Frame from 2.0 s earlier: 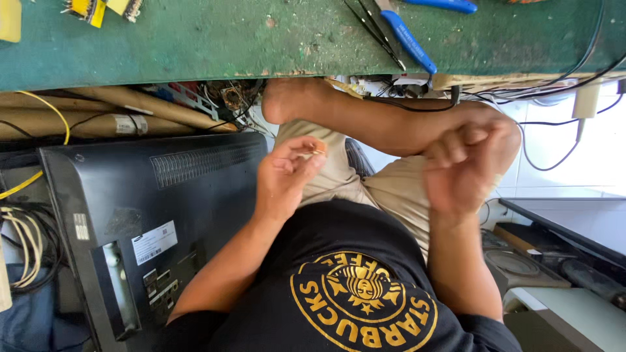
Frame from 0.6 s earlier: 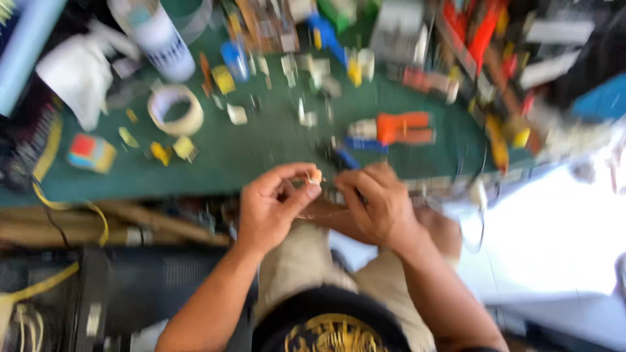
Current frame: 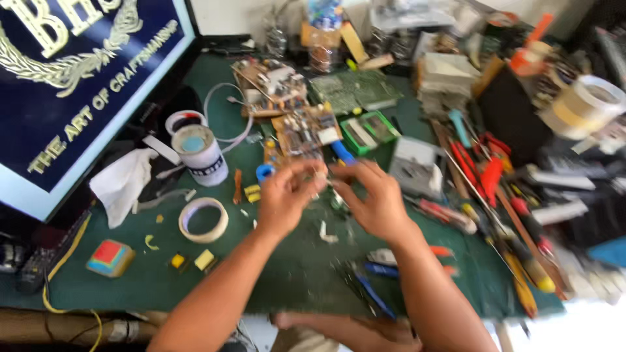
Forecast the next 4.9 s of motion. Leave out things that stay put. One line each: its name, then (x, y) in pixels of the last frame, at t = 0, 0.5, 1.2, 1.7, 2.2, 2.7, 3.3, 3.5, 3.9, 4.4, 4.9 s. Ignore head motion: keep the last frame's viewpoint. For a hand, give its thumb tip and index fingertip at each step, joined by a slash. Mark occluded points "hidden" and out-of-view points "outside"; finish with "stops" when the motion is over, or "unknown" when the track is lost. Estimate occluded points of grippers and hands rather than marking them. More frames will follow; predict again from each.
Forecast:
small ring core wound with copper wire: (321, 175) (330, 199) (321, 200) (316, 199) (340, 300) (348, 329) (353, 327) (351, 333) (349, 318) (315, 299) (340, 309)
left hand: (329, 189)/(323, 174) (331, 206)/(328, 189) (320, 206)/(322, 194) (322, 203)/(317, 189) (339, 310)/(335, 289) (352, 343)/(347, 320) (355, 329)/(354, 316) (358, 338)/(353, 320) (355, 327)/(352, 311) (322, 311)/(318, 291) (339, 318)/(334, 302)
right hand: (335, 186)/(331, 182) (339, 200)/(339, 190) (332, 218)/(333, 214) (426, 188)/(429, 185) (354, 342)/(356, 336) (362, 332)/(356, 328) (368, 336)/(364, 338) outside (374, 350)/(370, 348) (459, 316)/(451, 336) outside

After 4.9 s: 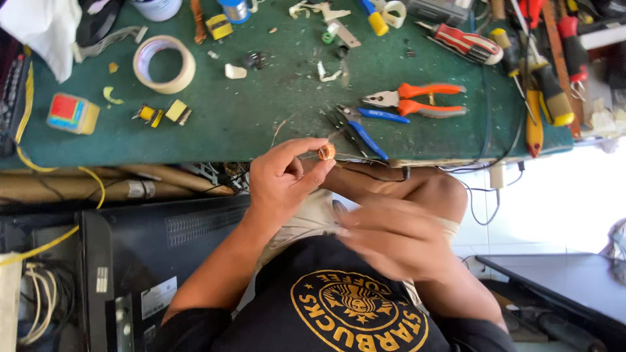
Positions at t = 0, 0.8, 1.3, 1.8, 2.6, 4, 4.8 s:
small ring core wound with copper wire: (327, 152) (327, 159) (335, 162) (310, 150) (324, 151) (337, 166) (325, 159)
left hand: (326, 161)/(321, 144) (329, 173)/(322, 151) (338, 169)/(333, 152) (315, 153)/(311, 140) (324, 164)/(317, 142) (340, 181)/(334, 157) (324, 158)/(329, 147)
right hand: (401, 235)/(377, 230) (353, 164)/(346, 162) (346, 169)/(347, 150) (360, 201)/(353, 207) (353, 215)/(345, 206) (353, 167)/(347, 165) (335, 148)/(349, 161)

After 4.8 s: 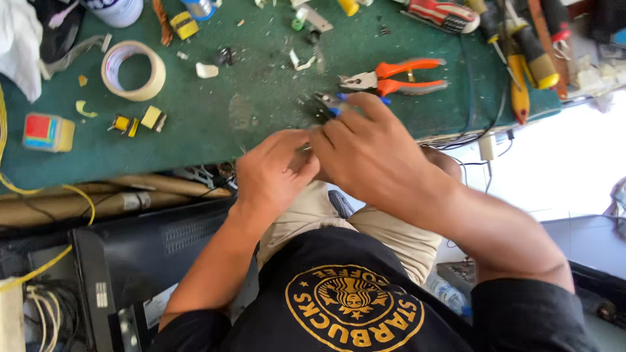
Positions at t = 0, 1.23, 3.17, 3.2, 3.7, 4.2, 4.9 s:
small ring core wound with copper wire: (307, 149) (300, 132) hidden hidden hidden hidden (317, 154)
left hand: (308, 148)/(311, 136) (302, 140)/(293, 122) (311, 177)/(310, 150) (306, 179)/(304, 147) unknown
right hand: (314, 136)/(331, 148) (400, 186)/(400, 201) (334, 170)/(325, 155) (334, 171)/(323, 157) (344, 180)/(332, 149) (311, 160)/(307, 153) (333, 146)/(318, 138)

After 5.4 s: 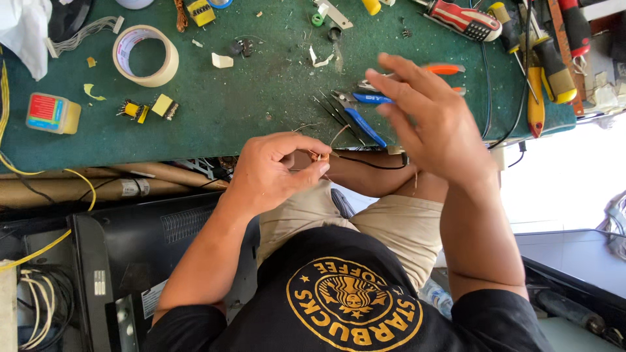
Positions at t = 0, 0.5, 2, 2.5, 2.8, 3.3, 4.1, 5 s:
small ring core wound with copper wire: (320, 155) (323, 140) (344, 164) (341, 181) (385, 156) (344, 154) (321, 181) (327, 175)
left hand: (327, 163)/(328, 154) (323, 148)/(312, 103) (342, 177)/(335, 161) (339, 197)/(329, 173) (260, 163)/(265, 165) (338, 233)/(334, 237) (324, 184)/(326, 168) (324, 179)/(325, 162)
right hand: (386, 104)/(373, 76) (378, 228)/(406, 202) (358, 164)/(356, 171) (346, 184)/(362, 183) (394, 160)/(406, 151) (349, 160)/(361, 159) (356, 172)/(353, 166) (347, 173)/(338, 178)

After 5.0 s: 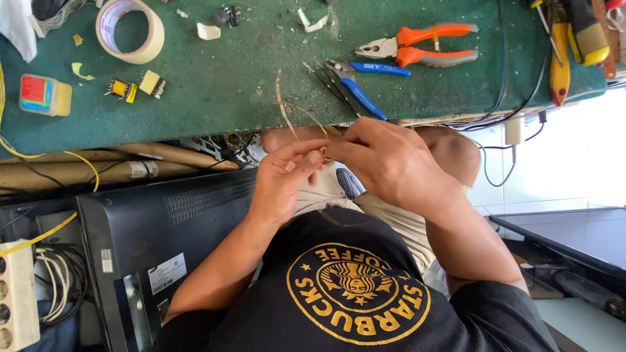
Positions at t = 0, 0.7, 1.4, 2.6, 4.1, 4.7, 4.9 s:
small ring core wound with copper wire: (324, 153) (322, 144) (317, 136) (316, 140) (323, 147) (332, 151) (334, 148)
left hand: (322, 156)/(324, 139) (325, 154)/(319, 133) (317, 150)/(311, 132) (322, 147)/(317, 126) (331, 156)/(329, 136) (334, 162)/(332, 145) (333, 158)/(333, 141)
right hand: (343, 149)/(334, 155) (334, 148)/(335, 153) (342, 161)/(352, 163) (338, 145)/(330, 130) (355, 136)/(353, 131) (336, 152)/(336, 145) (351, 138)/(340, 126)

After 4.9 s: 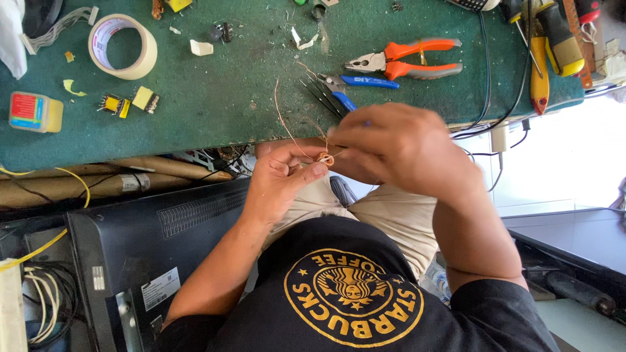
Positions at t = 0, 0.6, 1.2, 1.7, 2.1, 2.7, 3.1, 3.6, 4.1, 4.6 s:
small ring core wound with copper wire: (326, 159) (326, 160) (305, 140) (315, 144) (314, 142) (292, 133) (306, 149) (309, 138) (229, 103) (304, 157)
left hand: (325, 169)/(325, 152) (330, 168)/(328, 153) (300, 152)/(304, 134) (324, 154)/(319, 137) (318, 148)/(317, 130) (297, 135)/(296, 118) (317, 160)/(310, 138) (321, 144)/(309, 124) (228, 112)/(227, 99) (314, 169)/(301, 150)
right hand: (343, 151)/(332, 139) (337, 145)/(354, 160) (410, 112)/(365, 69) (321, 156)/(326, 155) (337, 164)/(331, 163) (353, 180)/(348, 185) (409, 99)/(425, 99) (334, 157)/(343, 150) (404, 183)/(394, 170) (336, 172)/(336, 139)

